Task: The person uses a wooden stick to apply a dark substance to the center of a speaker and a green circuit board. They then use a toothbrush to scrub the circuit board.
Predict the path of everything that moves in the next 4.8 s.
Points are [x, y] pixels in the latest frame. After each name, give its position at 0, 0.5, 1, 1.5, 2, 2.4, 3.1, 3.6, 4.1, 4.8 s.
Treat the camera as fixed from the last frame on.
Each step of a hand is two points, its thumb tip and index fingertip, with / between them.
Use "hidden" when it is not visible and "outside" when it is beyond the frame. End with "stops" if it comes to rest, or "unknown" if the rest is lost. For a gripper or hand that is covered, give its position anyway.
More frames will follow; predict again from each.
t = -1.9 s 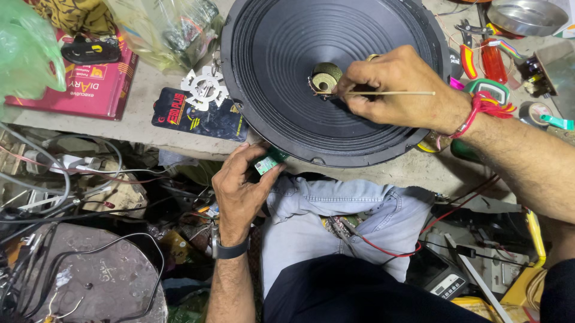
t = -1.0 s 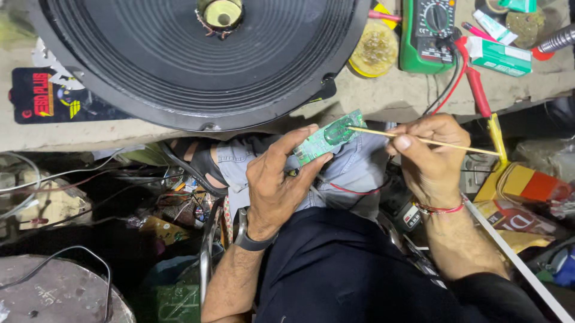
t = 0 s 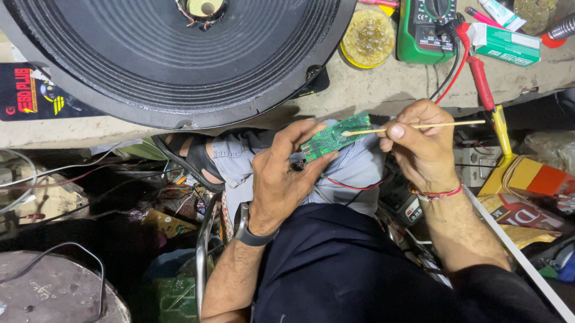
thin wooden stick: [414, 127] [442, 141] [530, 54] outside outside outside outside outside outside outside
green circuit board: [337, 136] [348, 132] [308, 99] [71, 120] [131, 153] [166, 136] [175, 135] stops
left hand: [335, 155]/[308, 120] [347, 154]/[316, 111] [321, 139]/[256, 80] [96, 145]/outside [148, 167]/[82, 158] [186, 142]/[132, 124] [195, 144]/[138, 121] stops
right hand: [393, 129]/[402, 126] [412, 139]/[432, 137] [524, 53]/[521, 68] outside outside outside outside outside outside outside

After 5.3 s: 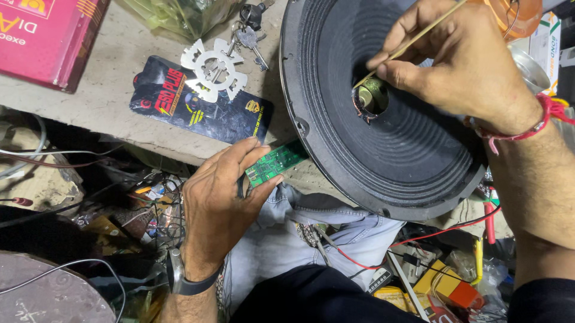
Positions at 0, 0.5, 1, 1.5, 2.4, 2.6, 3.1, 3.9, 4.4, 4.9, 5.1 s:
thin wooden stick: [414, 40] [411, 39] [409, 37] [413, 30] [552, 124] [498, 234] [436, 245] [413, 230] [406, 224] [417, 233] [421, 247]
green circuit board: [276, 163] [276, 162] [277, 162] [274, 163] [296, 194] [340, 215] [396, 236] [402, 231] [396, 224] stops
right hand: [389, 66]/[390, 54] [388, 59]/[396, 50] [379, 57]/[386, 55] [377, 59]/[387, 52] [537, 133]/[537, 128] [486, 239]/[493, 231] [416, 238]/[422, 236] [395, 227]/[400, 227] [399, 223]/[400, 223] [397, 229]/[408, 226] [399, 231]/[411, 236]

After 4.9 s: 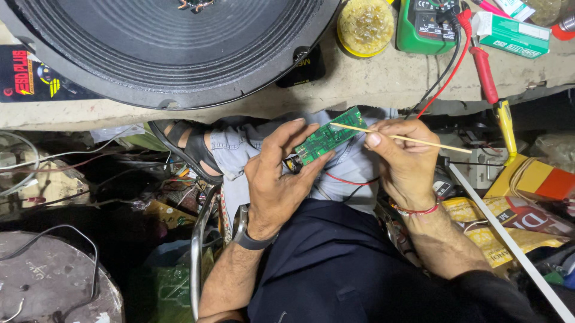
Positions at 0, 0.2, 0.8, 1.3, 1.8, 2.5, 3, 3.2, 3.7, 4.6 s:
thin wooden stick: [401, 137] [405, 153] [405, 165] [393, 150] [443, 121] outside outside outside outside outside
green circuit board: [329, 135] [328, 137] [325, 134] [329, 130] [333, 140] outside outside outside outside outside
left hand: [329, 155]/[298, 120] [329, 159]/[294, 122] [328, 152]/[292, 122] [328, 150]/[302, 124] [330, 161]/[304, 130] [49, 41]/outside outside outside outside outside
right hand: [372, 140]/[385, 133] [371, 142]/[385, 143] [375, 150]/[391, 149] [368, 147]/[373, 144] [445, 120]/[437, 133] outside outside outside outside outside

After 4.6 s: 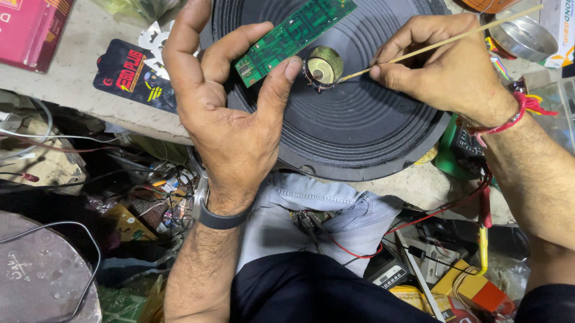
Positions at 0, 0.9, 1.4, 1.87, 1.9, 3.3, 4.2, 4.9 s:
thin wooden stick: [440, 43] [421, 33] [423, 24] [340, 66] [332, 59] [409, 26] [398, 28] [402, 37]
green circuit board: [295, 37] [244, 5] outside outside outside [210, 8] hidden [210, 5]
left hand: [297, 66]/[217, 21] outside outside [267, 0]/outside outside outside/[236, 8] outside outside
right hand: [377, 71]/[384, 69] [361, 70]/[370, 64] [366, 60]/[377, 57] [330, 85]/[349, 74] [329, 80]/[349, 71] [372, 51]/[371, 49] [351, 61]/[352, 56] [359, 70]/[356, 58]

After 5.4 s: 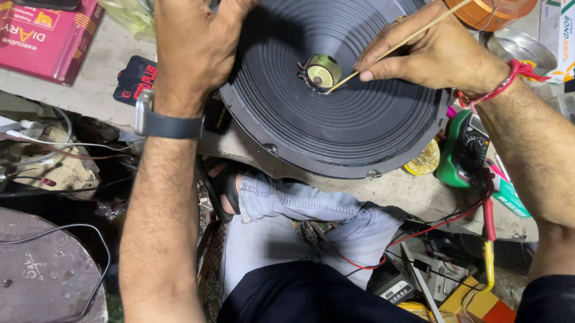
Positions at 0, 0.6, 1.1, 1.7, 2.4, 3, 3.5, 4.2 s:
thin wooden stick: [402, 43] [419, 54] [414, 56] [433, 46] [386, 83] [389, 98] [397, 101] [411, 84]
left hand: outside outside/[234, 6] outside/[235, 11] [226, 2]/[233, 13] [228, 14]/[233, 23] [227, 12]/[235, 20] [223, 11]/[236, 17] outside
right hand: [367, 77]/[361, 65] [363, 89]/[362, 78] [364, 90]/[360, 77] [382, 79]/[377, 68] [344, 95]/[343, 87] [348, 101]/[349, 96] [355, 104]/[351, 97] [368, 99]/[363, 90]

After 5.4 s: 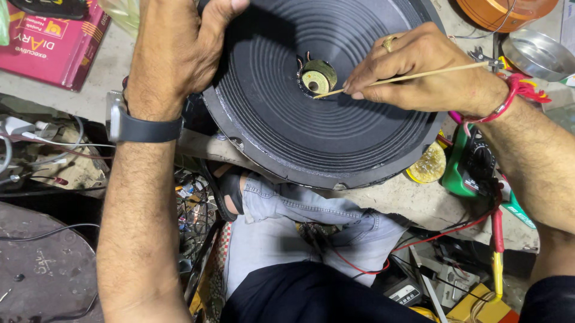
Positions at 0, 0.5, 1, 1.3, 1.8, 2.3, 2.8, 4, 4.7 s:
thin wooden stick: [402, 79] [401, 70] [435, 61] [520, 177] [429, 243] [399, 218] [394, 217] [395, 191] [401, 236]
green circuit board: hidden hidden outside [314, 120] [342, 192] [341, 194] [344, 193] [352, 199] [349, 195]
right hand: [363, 99]/[353, 88] [361, 95]/[354, 83] [388, 77]/[386, 66] [476, 146]/[493, 143] [397, 209]/[419, 222] [370, 192]/[384, 197] [360, 194]/[373, 193] [372, 180]/[375, 177] [380, 208]/[389, 209]

